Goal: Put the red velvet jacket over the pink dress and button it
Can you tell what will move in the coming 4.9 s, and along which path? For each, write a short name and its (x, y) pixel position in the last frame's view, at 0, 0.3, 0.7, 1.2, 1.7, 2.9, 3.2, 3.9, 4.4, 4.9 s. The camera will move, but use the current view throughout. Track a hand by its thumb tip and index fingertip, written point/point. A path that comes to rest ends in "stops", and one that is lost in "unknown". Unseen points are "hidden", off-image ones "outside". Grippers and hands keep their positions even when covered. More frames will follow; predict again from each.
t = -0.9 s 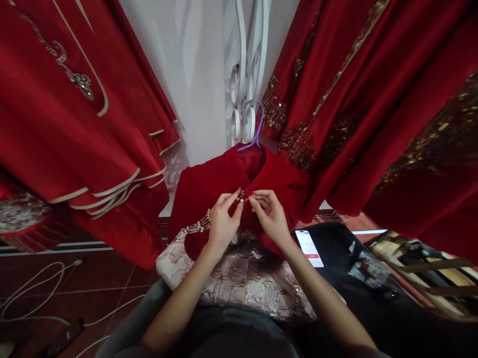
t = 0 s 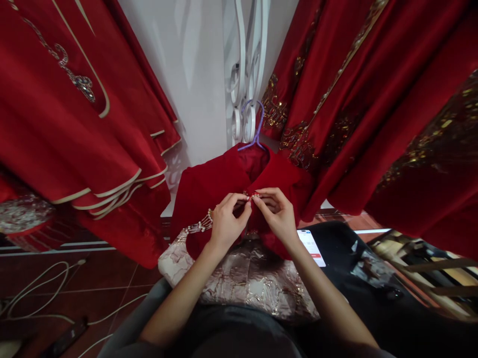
left hand: (249, 204)/(250, 202) (250, 204)/(251, 203) (252, 204)/(254, 206) (242, 199)/(252, 201) (245, 207)/(246, 208) (221, 215)/(216, 211) (220, 214)/(221, 211) (208, 215)/(210, 212) (198, 236)/(205, 232) (204, 246)/(213, 239)
right hand: (257, 200)/(258, 194) (256, 201)/(257, 196) (257, 203)/(256, 190) (265, 221)/(257, 182) (248, 220)/(243, 195) (232, 218)/(230, 210) (227, 213)/(225, 205) (246, 217)/(249, 215) (243, 245)/(244, 239) (251, 241)/(253, 236)

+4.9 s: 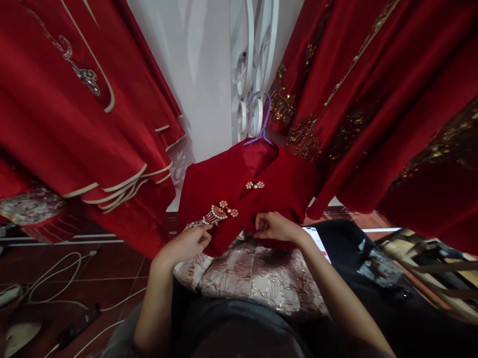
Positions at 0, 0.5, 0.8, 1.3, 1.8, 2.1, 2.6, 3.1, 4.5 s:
left hand: (208, 241)/(217, 234) (227, 233)/(225, 229) (232, 223)/(229, 221) (232, 225)/(231, 219) (232, 225)/(232, 221) (224, 218)/(223, 210) (226, 225)/(224, 220) (235, 227)/(231, 228) (252, 191)/(254, 184)
right hand: (255, 237)/(258, 232) (266, 239)/(267, 235) (237, 221)/(238, 219) (236, 220)/(233, 218) (237, 219)/(234, 218) (245, 215)/(241, 215) (247, 220)/(244, 216) (239, 229)/(238, 227) (254, 244)/(250, 245)

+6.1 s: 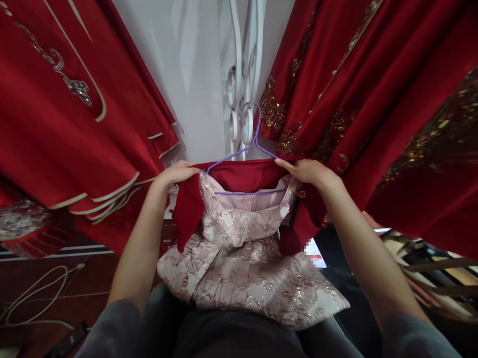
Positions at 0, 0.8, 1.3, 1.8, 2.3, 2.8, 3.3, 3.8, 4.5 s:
red velvet jacket: (246, 179) (263, 214) stops
pink brocade dress: (246, 259) (247, 259) (246, 260) (250, 270) (251, 269) (250, 267) (252, 268) (250, 265) (248, 261)
left hand: (205, 173)/(205, 175) (194, 175)/(197, 173) (178, 183)/(180, 178) (226, 206)/(231, 206) (258, 217)/(257, 218) (258, 221)/(259, 221) (260, 220)/(261, 221) (218, 186)/(222, 184) (172, 187)/(173, 185)
right hand: (276, 162)/(291, 168) (303, 181)/(301, 177) (322, 189)/(320, 187) (313, 201)/(309, 201) (331, 192)/(325, 194) (337, 195)/(331, 195) (327, 179)/(320, 178) (299, 173)/(297, 170) (297, 174)/(298, 172)

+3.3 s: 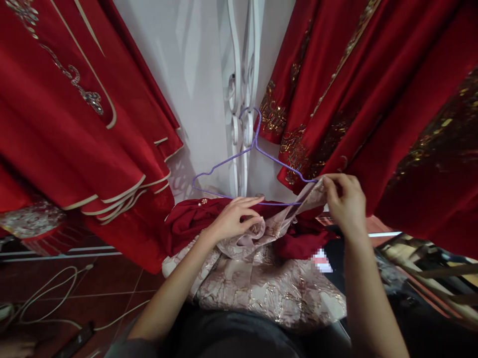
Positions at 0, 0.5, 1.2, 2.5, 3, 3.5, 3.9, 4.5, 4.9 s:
red velvet jacket: (265, 214) (265, 214) (265, 214) (265, 214) (293, 239) (235, 186) (237, 184) (241, 185) (241, 181)
pink brocade dress: (254, 268) (251, 265) (249, 262) (249, 262) (248, 260) (247, 257) stops
left hand: (261, 221)/(263, 222) (220, 188)/(224, 186) (176, 189)/(178, 187) (203, 171)/(206, 170) (192, 185)/(194, 183) (187, 150)/(189, 149) (206, 164)/(212, 160) (198, 156)/(203, 154) (190, 157)/(193, 154)
right hand: (329, 180)/(322, 179) (300, 175)/(299, 171) (298, 176)/(299, 173) (294, 174)/(298, 173) (292, 171)/(292, 178) (293, 162)/(288, 181) (272, 178)/(273, 188) (270, 171)/(276, 178) (292, 156)/(293, 163)

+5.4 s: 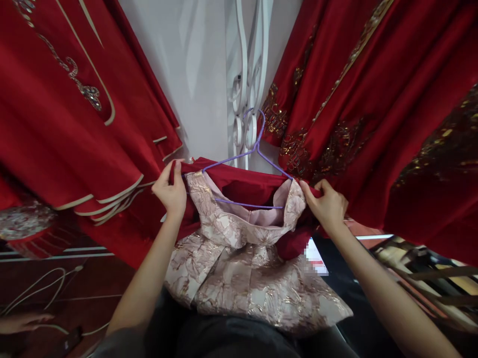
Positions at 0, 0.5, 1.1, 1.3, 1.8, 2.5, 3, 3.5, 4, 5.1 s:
red velvet jacket: (245, 186) (247, 187) (243, 192) (246, 183) (245, 176) (248, 197) (247, 200) stops
left hand: (178, 164)/(182, 158) (198, 181)/(198, 180) (227, 209)/(227, 209) (211, 196)/(212, 198) (165, 145)/(166, 143) (242, 214)/(246, 218) (248, 220)/(242, 224) (248, 219)/(246, 207) (248, 219)/(247, 211) (251, 213)/(251, 207)
right hand: (302, 184)/(314, 193) (302, 178)/(306, 188) (256, 194)/(265, 201) (276, 193)/(286, 202) (279, 196)/(289, 208) (259, 208)/(268, 221) (261, 204)/(262, 213) (256, 219)/(259, 209) (259, 213)/(257, 207) (259, 210)/(256, 204)

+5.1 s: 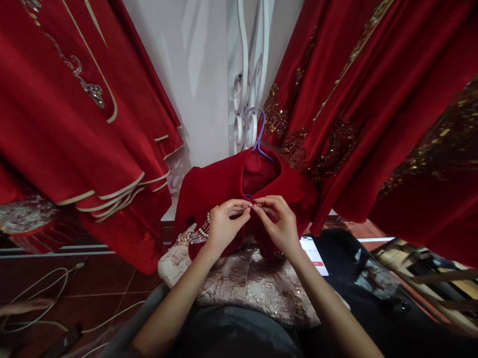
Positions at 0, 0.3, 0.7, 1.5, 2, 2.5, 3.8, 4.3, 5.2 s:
left hand: (251, 211)/(251, 206) (251, 212)/(253, 208) (250, 211)/(255, 207) (251, 210)/(254, 203) (247, 227)/(253, 218) (251, 236)/(253, 220) (238, 219)/(240, 216) (226, 222)/(220, 211) (220, 213)/(224, 211)
right hand: (258, 208)/(256, 202) (259, 207)/(257, 202) (258, 208)/(256, 203) (259, 207)/(261, 196) (259, 222)/(263, 212) (260, 226)/(268, 217) (239, 228)/(242, 217) (241, 227)/(249, 213) (227, 216)/(232, 205)

